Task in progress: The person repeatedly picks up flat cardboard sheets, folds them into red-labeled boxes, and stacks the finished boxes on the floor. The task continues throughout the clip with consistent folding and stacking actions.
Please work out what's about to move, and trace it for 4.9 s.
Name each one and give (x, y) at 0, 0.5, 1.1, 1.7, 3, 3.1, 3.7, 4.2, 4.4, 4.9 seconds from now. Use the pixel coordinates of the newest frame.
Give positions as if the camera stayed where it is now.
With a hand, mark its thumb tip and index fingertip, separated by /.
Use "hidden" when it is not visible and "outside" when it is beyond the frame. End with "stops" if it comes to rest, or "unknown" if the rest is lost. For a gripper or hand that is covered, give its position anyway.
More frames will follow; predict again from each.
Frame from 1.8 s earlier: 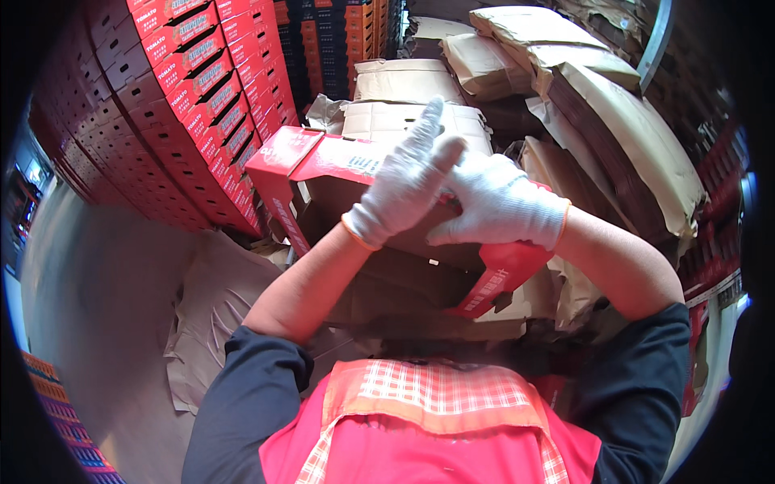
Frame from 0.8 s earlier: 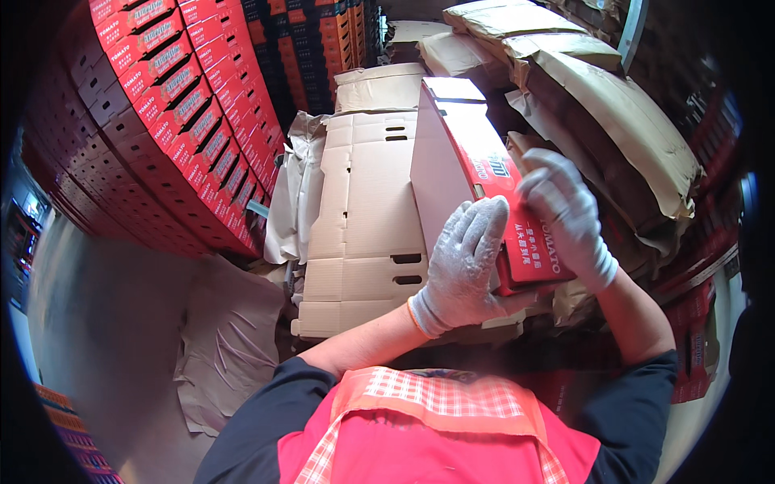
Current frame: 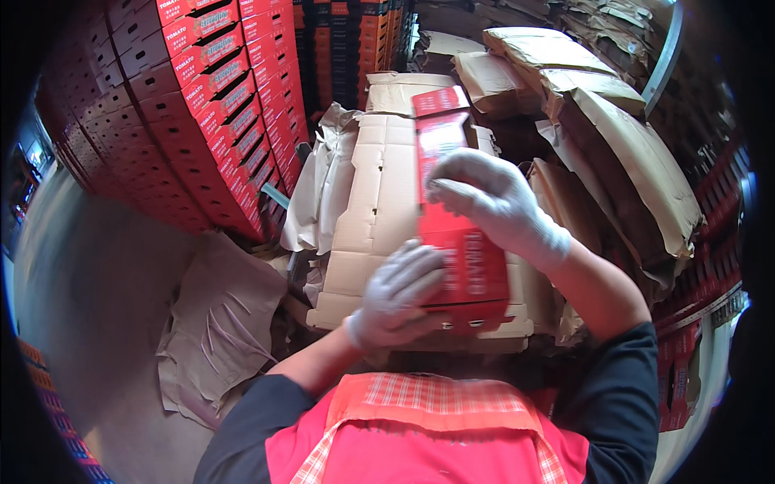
red cardboard tomato box: (458, 218) (433, 254) (613, 410) (592, 420) (569, 425) (570, 425) (570, 441) (569, 450) (561, 448) (561, 448)
stack of red tomato boxes: hidden hidden (517, 418) (517, 418) (517, 418) (517, 418) (510, 427) (507, 432) stops
left hand: (443, 319)/(435, 266) (316, 316)/(305, 275) (497, 426)/(516, 421) (507, 438)/(516, 433) (412, 402)/(420, 398) (408, 400)/(414, 397) (498, 390)/(510, 379) (483, 407)/(489, 395) (443, 408)/(449, 393) (411, 416)/(423, 396)
right hand: (436, 201)/(428, 191) (422, 341)/(417, 301) (551, 453)/(598, 438) (534, 443)/(563, 434) (541, 443)/(564, 439) (539, 446)/(560, 444) (469, 453)/(474, 453) (455, 464)/(453, 461) (410, 457)/(410, 451) (466, 414)/(466, 407)

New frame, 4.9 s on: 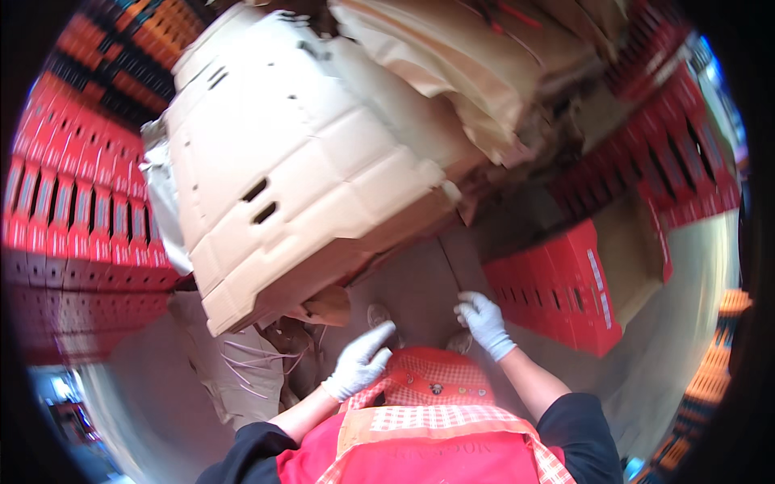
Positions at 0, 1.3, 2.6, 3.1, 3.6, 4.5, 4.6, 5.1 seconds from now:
red cardboard tomato box: (285, 157) (246, 154) (222, 163) (229, 97) (143, 236) (154, 210) (157, 204) (132, 219)
left hand: (384, 355)/(384, 325) (227, 196)/(199, 187) (238, 247)/(212, 228) (250, 207)/(263, 196) (276, 209)/(209, 165) (199, 118)/(164, 99) (204, 118)/(161, 101) (166, 203)/(122, 155)
right hand: (462, 307)/(458, 297) (300, 155)/(287, 124) (335, 157)/(299, 122) (313, 10)/(290, 13) (131, 107)/(128, 93) (170, 43)/(197, 28) (178, 60)/(197, 48) (158, 91)/(135, 78)

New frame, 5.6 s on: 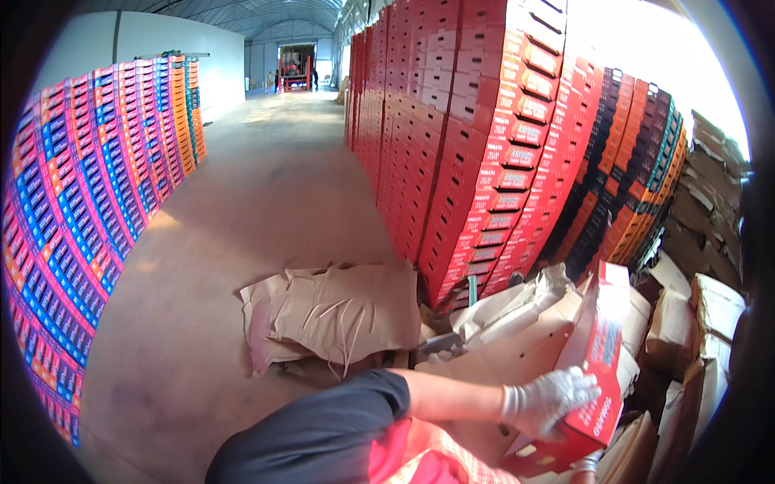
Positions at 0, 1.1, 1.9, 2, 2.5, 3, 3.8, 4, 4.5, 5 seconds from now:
red cardboard tomato box: (581, 363) (580, 349) (529, 403) (539, 403) (514, 410) (522, 402) (525, 368) (534, 385) (523, 365) (517, 379)
left hand: (557, 437)/(594, 388) (557, 438)/(566, 377) (443, 392)/(477, 395) (454, 405)/(474, 403) (439, 444)/(437, 449) (482, 386)/(483, 368) (556, 457)/(588, 397) (579, 430)/(593, 389) (570, 438)/(582, 391) (600, 349)/(604, 337)
right hand: (631, 406)/(638, 393) (601, 314)/(601, 309) outside/(529, 471) (521, 483)/(531, 465) outside (563, 451)/(565, 445) (614, 361)/(622, 351) (625, 376)/(632, 373) (613, 384)/(617, 390) (572, 413)/(586, 370)

